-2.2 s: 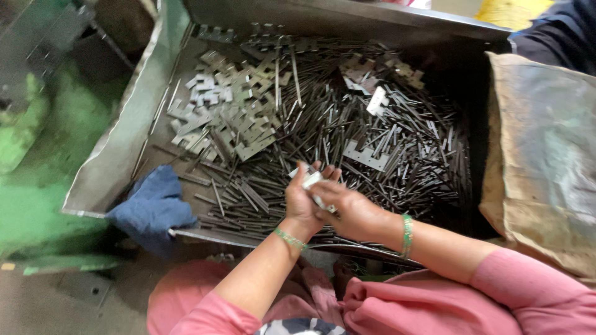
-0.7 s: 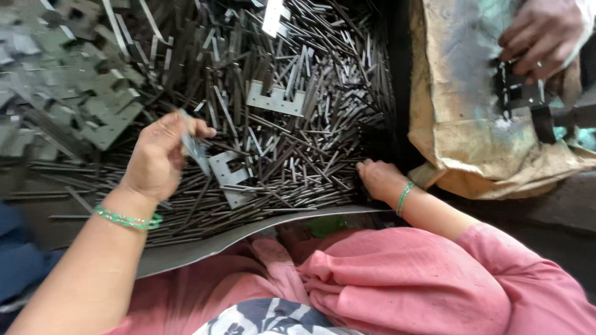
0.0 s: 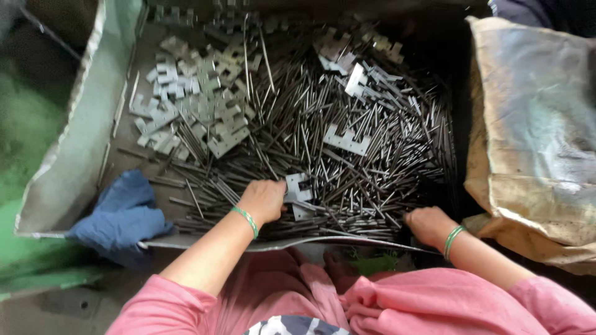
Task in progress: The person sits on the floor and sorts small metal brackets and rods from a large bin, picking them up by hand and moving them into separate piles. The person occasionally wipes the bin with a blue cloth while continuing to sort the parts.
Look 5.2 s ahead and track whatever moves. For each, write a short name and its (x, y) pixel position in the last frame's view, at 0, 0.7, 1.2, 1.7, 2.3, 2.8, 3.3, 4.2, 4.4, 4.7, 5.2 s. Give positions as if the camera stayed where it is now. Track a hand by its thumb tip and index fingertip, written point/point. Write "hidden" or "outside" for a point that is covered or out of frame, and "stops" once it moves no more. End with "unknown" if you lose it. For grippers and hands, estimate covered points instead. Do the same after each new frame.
pair of long bent metal rods: (258, 61) (258, 61) (258, 61) (258, 61) (251, 36) (292, 149) (354, 44) (349, 187) (317, 131) (234, 88) hidden
grey steel hinge plate: (291, 195) (261, 188) (340, 161) (418, 159) (554, 156) (554, 156) hidden hidden hidden hidden hidden
dark steel hinge plate: hidden (384, 186) (352, 161) (431, 163) (568, 166) (568, 166) hidden hidden hidden hidden hidden
left hand: (283, 205)/(276, 195) (273, 180)/(285, 170) (337, 188)/(329, 167) (241, 111)/(232, 106) (261, 84)/(260, 92) (247, 170)/(248, 160) (191, 222)/(188, 219) (175, 211)/(171, 208) (159, 197)/(152, 191) (161, 193)/(156, 190) (159, 182)/(151, 182)
right hand: (417, 225)/(410, 221) (402, 190)/(394, 179) (371, 176)/(359, 153) (518, 151)/(529, 131) (417, 154)/(413, 131) (346, 159)/(328, 130) (358, 77)/(381, 52) (408, 212)/(397, 162) (371, 174)/(368, 119) (268, 116)/(275, 84) (260, 133)/(254, 101)

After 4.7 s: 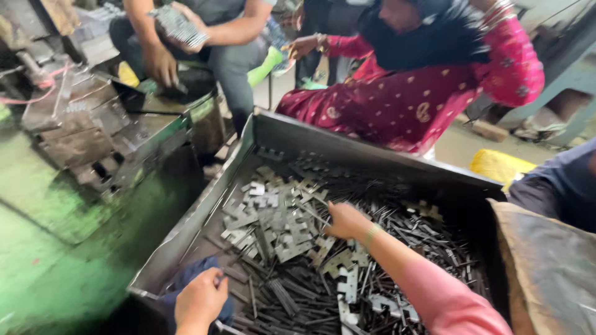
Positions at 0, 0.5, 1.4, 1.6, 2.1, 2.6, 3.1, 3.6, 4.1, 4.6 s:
pair of long bent metal rods: (312, 205) hidden hidden (220, 231) (227, 239) stops
steel hinge plate: hidden hidden hidden hidden (304, 264) (291, 252) (316, 269) (339, 260) (364, 254) (363, 257)
shiny hinge plate: hidden hidden hidden hidden (350, 235) (350, 235) (350, 230) (402, 242) (428, 263) (422, 274)
left hand: (226, 279)/(220, 275) (227, 269)/(219, 267) (217, 261)/(207, 259) (256, 265)/(252, 254) (302, 291)/(308, 281) (300, 253)/(299, 246) (311, 279)/(313, 275) (339, 277)/(334, 267) (356, 261)/(359, 256) (354, 262)/(353, 259)
right hand: (324, 231)/(332, 207) (310, 244)/(309, 217) (296, 241)/(295, 217) (372, 265)/(370, 243) (385, 300)/(376, 291) (384, 284)/(385, 276) (354, 251)/(343, 242) (402, 238)/(398, 238) (426, 262)/(423, 254) (419, 273)/(413, 264)

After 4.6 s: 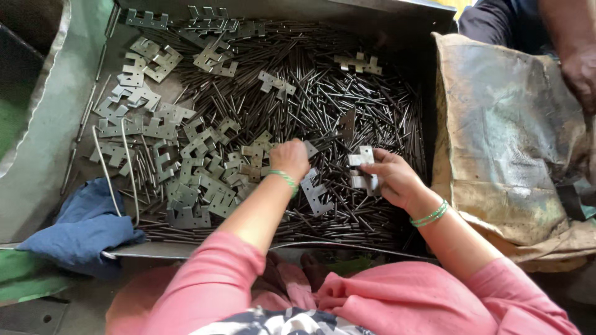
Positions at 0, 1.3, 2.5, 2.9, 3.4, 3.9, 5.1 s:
dull steel hinge plate: hidden (257, 157) (371, 165) (378, 159) (353, 178) hidden hidden
steel hinge plate: hidden (248, 196) (300, 199) (252, 182) (338, 159) hidden hidden
steel hinge plate: hidden hidden (222, 173) (222, 173) (222, 173) (230, 173) (370, 172)
brassy steel hinge plate: hidden (271, 170) (271, 170) (271, 170) (271, 170) (271, 170) (252, 169)
left hand: (298, 157)/(298, 153) (251, 159)/(240, 157) (304, 213)/(305, 194) (274, 197)/(275, 195) (318, 176)/(310, 159) (249, 195)/(231, 169) (256, 174)/(255, 171)

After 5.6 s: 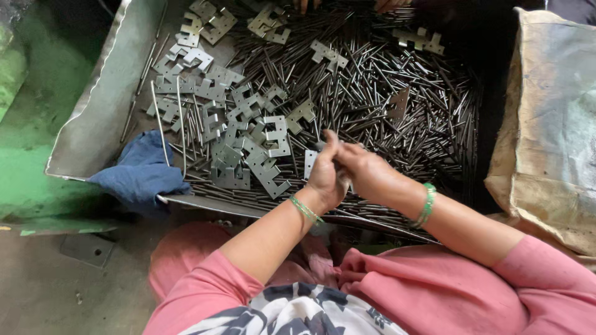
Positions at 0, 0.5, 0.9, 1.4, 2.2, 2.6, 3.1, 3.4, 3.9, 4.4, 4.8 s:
steel hinge plate: (343, 163) outside hidden hidden hidden hidden hidden hidden hidden hidden hidden
brassy steel hinge plate: (328, 154) (595, 130) hidden hidden hidden hidden hidden hidden hidden hidden hidden
bright steel hinge plate: (277, 136) (281, 128) (274, 127) (254, 110) (305, 154) (355, 121) (584, 127) (586, 150) hidden hidden hidden
brassy hinge plate: (300, 116) (300, 116) (300, 116) (296, 120) (352, 125) (365, 135) outside outside hidden hidden hidden
grey steel hinge plate: hidden hidden hidden hidden hidden hidden (265, 113) (304, 154) (276, 131) (283, 141) (279, 156)
brownish hinge plate: (399, 104) (399, 104) (399, 104) (399, 104) (399, 104) (399, 104) (399, 104) (392, 108) (388, 106) (406, 144) (370, 146)
left hand: (329, 136)/(349, 148) (288, 151)/(272, 107) (281, 134)/(272, 124) (271, 132)/(274, 116) (313, 144)/(319, 137) (304, 139)/(296, 136) (277, 140)/(267, 132) (313, 155)/(305, 152) (288, 138)/(279, 132) (281, 154)/(279, 149) (294, 151)/(301, 144)
right hand: (342, 166)/(333, 133) (582, 144)/(595, 135) (353, 111)/(344, 93) (315, 124)/(308, 112) (355, 145)/(353, 117) (384, 139)/(378, 114) (533, 133)/(540, 111) (400, 120)/(392, 107) (398, 113)/(393, 112) (427, 139)/(416, 130) (375, 145)/(373, 132)

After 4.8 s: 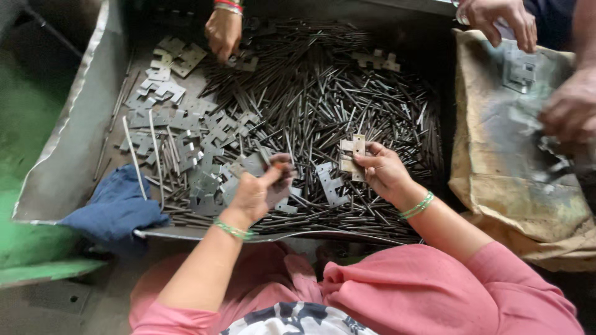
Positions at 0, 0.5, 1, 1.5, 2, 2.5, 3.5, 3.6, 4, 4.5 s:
silver notched hinge plate: (332, 184) (332, 184) (332, 184) (332, 184) (332, 184) (332, 184) (341, 169) (344, 168) (326, 159) (280, 174)
silver notched hinge plate: (289, 200) (289, 200) (289, 200) (289, 200) (289, 200) (289, 200) (289, 200) (289, 200) (289, 200) (305, 189)
grey steel hinge plate: (265, 172) (329, 171) (538, 123) (522, 121) (522, 121) hidden hidden hidden hidden hidden
brownish hinge plate: (353, 156) (343, 177) (549, 125) (534, 124) (534, 124) hidden hidden hidden hidden hidden
grey steel hinge plate: hidden hidden (257, 175) (215, 150) hidden hidden (207, 181) (208, 180) (215, 174) (218, 178)
left hand: (280, 166)/(287, 159) (318, 171)/(318, 162) (246, 182)/(251, 169) (221, 154)/(231, 150) (189, 228)/(193, 224) (165, 215)/(171, 209) (199, 197)/(203, 192) (200, 196)/(204, 193) (204, 195)/(208, 191) (209, 192)/(209, 187)
right hand: (357, 155)/(355, 142) (344, 173)/(333, 146) (536, 115)/(544, 100) (435, 209)/(417, 192) (440, 240)/(407, 209) (407, 220)/(383, 206) (342, 210)/(349, 185) (348, 205)/(353, 185) (342, 164)/(344, 160) (321, 192)/(299, 186)

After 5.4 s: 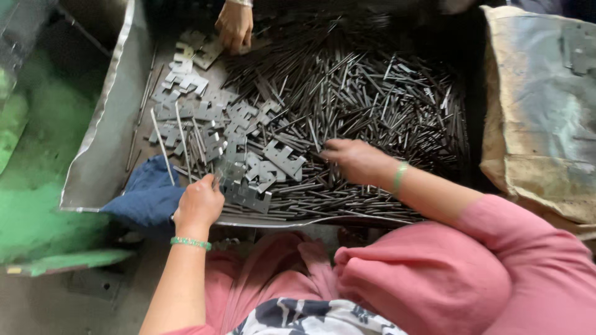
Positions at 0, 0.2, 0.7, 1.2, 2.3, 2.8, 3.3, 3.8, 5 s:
grey steel hinge plate: (223, 172) (221, 172) (219, 172) (245, 178) (243, 178) (245, 179) (244, 176) stops
left hand: (217, 184)/(214, 182) (215, 186)/(213, 183) (212, 187)/(208, 187) (242, 191)/(237, 188) (245, 185)/(240, 180) (246, 183)/(243, 179) (245, 182)/(244, 177) stops
right hand: (341, 168)/(322, 153) (375, 155)/(366, 136) (370, 236)/(352, 203) (366, 228)/(357, 209) (381, 228)/(377, 210) (383, 227)/(380, 208) (384, 223)/(382, 206) stops

